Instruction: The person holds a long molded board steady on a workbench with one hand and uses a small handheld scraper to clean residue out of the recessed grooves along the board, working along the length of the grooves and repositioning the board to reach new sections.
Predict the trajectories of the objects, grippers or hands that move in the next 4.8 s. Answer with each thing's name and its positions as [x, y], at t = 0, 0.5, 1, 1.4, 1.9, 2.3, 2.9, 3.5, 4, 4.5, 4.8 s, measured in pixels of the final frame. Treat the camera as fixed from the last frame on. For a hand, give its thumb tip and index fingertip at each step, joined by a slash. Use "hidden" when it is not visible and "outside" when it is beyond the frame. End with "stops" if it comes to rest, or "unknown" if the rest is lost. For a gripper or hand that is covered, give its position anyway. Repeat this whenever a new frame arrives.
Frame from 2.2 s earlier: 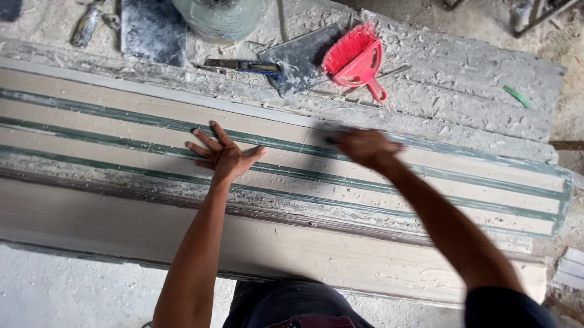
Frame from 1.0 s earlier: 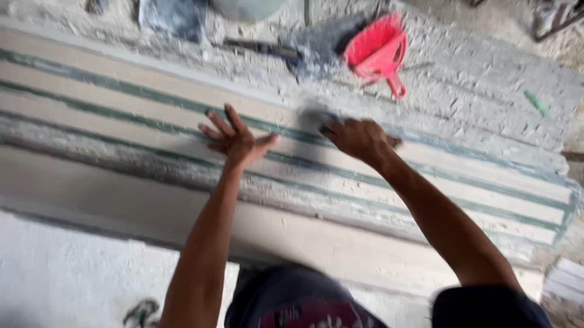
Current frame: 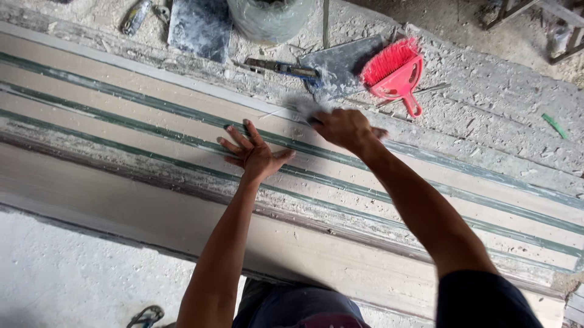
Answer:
small handheld scraper: [318, 118] [328, 123] [305, 121] [369, 137] [351, 131] [468, 157] [367, 143] [353, 139] [340, 135] [340, 132] [264, 107]
left hand: [294, 153]/[242, 122] [294, 154]/[243, 122] [293, 154]/[243, 121] [295, 155]/[245, 124] [290, 157]/[241, 127] [286, 155]/[240, 123] [295, 155]/[245, 121] [214, 127]/[164, 100] stops
right hand: [323, 130]/[325, 121] [334, 134]/[329, 127] [307, 132]/[308, 125] [363, 142]/[364, 134] [351, 134]/[350, 130] [464, 170]/[467, 171] [365, 152]/[367, 138] [341, 143]/[347, 130] [329, 137]/[333, 123] [326, 135]/[333, 120] [263, 113]/[272, 105]

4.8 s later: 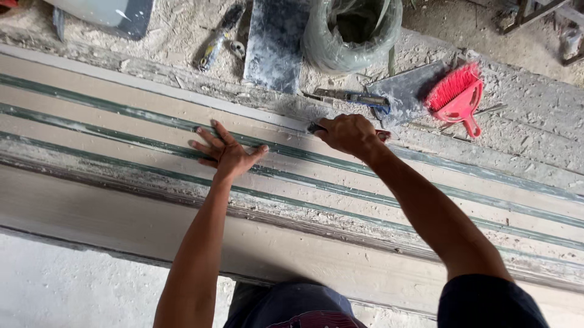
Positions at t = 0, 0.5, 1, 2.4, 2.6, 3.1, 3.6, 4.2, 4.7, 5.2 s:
small handheld scraper: [318, 128] [332, 136] [335, 131] [344, 136] [288, 119] [295, 118] [368, 139] [337, 145] [333, 143] [321, 135]
long green-striped molded board: [338, 177] [339, 178] [339, 178] [332, 177] [337, 175] [335, 176] [324, 175] [309, 174] [319, 176] [319, 174]
left hand: [264, 150]/[214, 124] [268, 149]/[217, 122] [270, 150]/[218, 124] [275, 151]/[223, 126] [274, 150]/[221, 126] [274, 150]/[220, 125] [281, 151]/[227, 126] [203, 135]/[141, 102] [208, 143]/[154, 110] [209, 142]/[156, 108]
right hand: [320, 136]/[325, 126] [337, 145]/[336, 128] [334, 136]/[333, 129] [337, 141]/[339, 130] [287, 123]/[295, 119] [291, 120]/[293, 117] [359, 143]/[361, 138] [322, 147]/[331, 133] [319, 147]/[328, 135] [311, 140]/[319, 126]

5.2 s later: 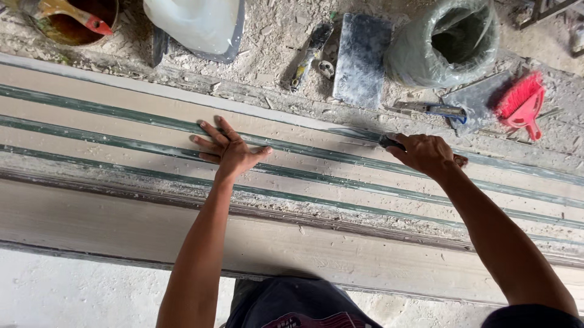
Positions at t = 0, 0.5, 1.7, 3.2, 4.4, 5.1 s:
small handheld scraper: [391, 143] [383, 138] [358, 135] [266, 108] [204, 92] [228, 100]
long green-striped molded board: [383, 179] [383, 177] [378, 176] [372, 180] [368, 174] [357, 174]
left hand: [271, 152]/[217, 121] [269, 151]/[216, 124] [265, 150]/[218, 119] [282, 149]/[236, 120] [146, 149]/[98, 104] [163, 120]/[97, 101]
right hand: [384, 148]/[386, 133] [376, 145]/[375, 131] [350, 141]/[353, 125] [262, 111]/[272, 103] [194, 95]/[205, 96] [225, 107]/[237, 98]

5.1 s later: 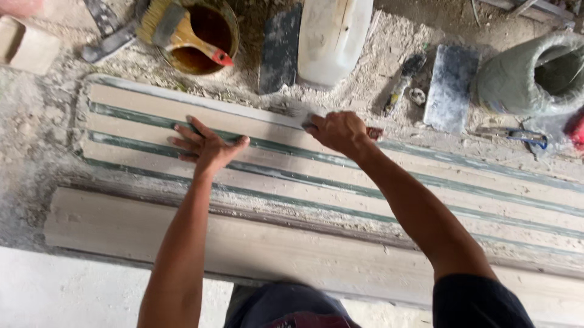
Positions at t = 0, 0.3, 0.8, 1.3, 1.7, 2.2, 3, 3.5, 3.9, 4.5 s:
small handheld scraper: [312, 126] [379, 146] [368, 143] [260, 132] [349, 136] [352, 138] [310, 127] [327, 137] [231, 119] [202, 107]
long green-striped molded board: [443, 199] [429, 201] [426, 203] [429, 195] [420, 195] [417, 198] [419, 192] [412, 198] [401, 193] [390, 187]
left hand: [250, 143]/[191, 125] [250, 143]/[193, 123] [250, 145]/[193, 126] [246, 147]/[191, 120] [250, 142]/[192, 122] [250, 144]/[193, 124] [263, 146]/[207, 129] [188, 127]/[133, 112] [186, 131]/[128, 111] [185, 131]/[129, 108]
right hand: [311, 132]/[319, 123] [369, 151]/[373, 140] [362, 151]/[363, 142] [263, 136]/[264, 126] [344, 143]/[351, 134] [339, 142]/[343, 129] [305, 133]/[315, 125] [311, 141]/[320, 127] [226, 125]/[236, 116] [197, 113]/[207, 103]

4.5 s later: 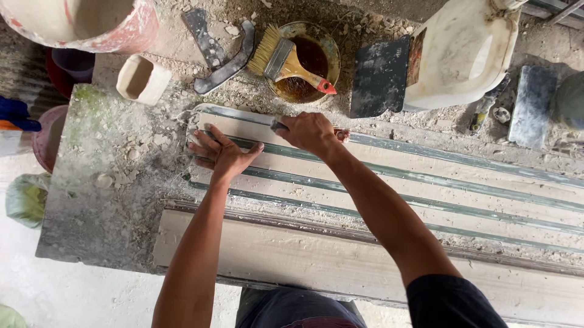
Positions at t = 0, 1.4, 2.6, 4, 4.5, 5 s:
small handheld scraper: [282, 126] [306, 130] [255, 114] [233, 105] [219, 106] [242, 120]
long green-striped molded board: [474, 200] [454, 199] [435, 186] [425, 176] [417, 198] [425, 199]
left hand: [258, 148]/[207, 128] [268, 145]/[212, 126] [275, 149]/[220, 123] [281, 149]/[224, 125] [278, 152]/[223, 128] [278, 155]/[225, 131]
right hand: [281, 132]/[285, 121] [301, 136]/[305, 129] [251, 119]/[261, 111] [223, 109]/[234, 103] [209, 107]/[225, 103] [239, 125]/[248, 115]

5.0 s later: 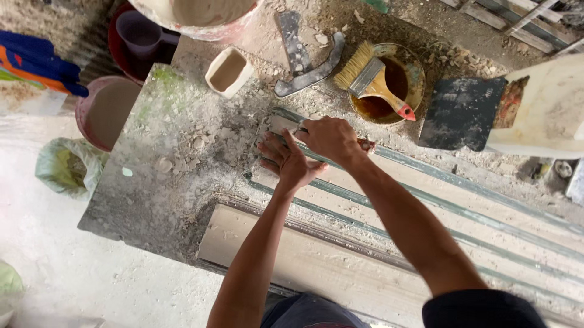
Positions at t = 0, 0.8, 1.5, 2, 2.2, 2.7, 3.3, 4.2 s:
small handheld scraper: [304, 129] [359, 142] [370, 152] [329, 156] [383, 183] [455, 179] [403, 154] [268, 105]
long green-striped molded board: [479, 243] [498, 246] [502, 252] [508, 252] [520, 257] [494, 250] [498, 261] [474, 244]
left hand: [326, 168]/[279, 135] [326, 165]/[275, 131] [327, 170]/[276, 135] [328, 169]/[303, 115] [318, 165]/[307, 113] [298, 183]/[268, 136] [304, 182]/[273, 137] [300, 186]/[269, 143]
right hand: [301, 134]/[310, 126] [355, 147]/[353, 135] [360, 155]/[358, 145] [337, 170]/[337, 147] [392, 201]/[395, 175] [454, 188]/[452, 172] [405, 157]/[413, 159] [276, 116]/[272, 102]

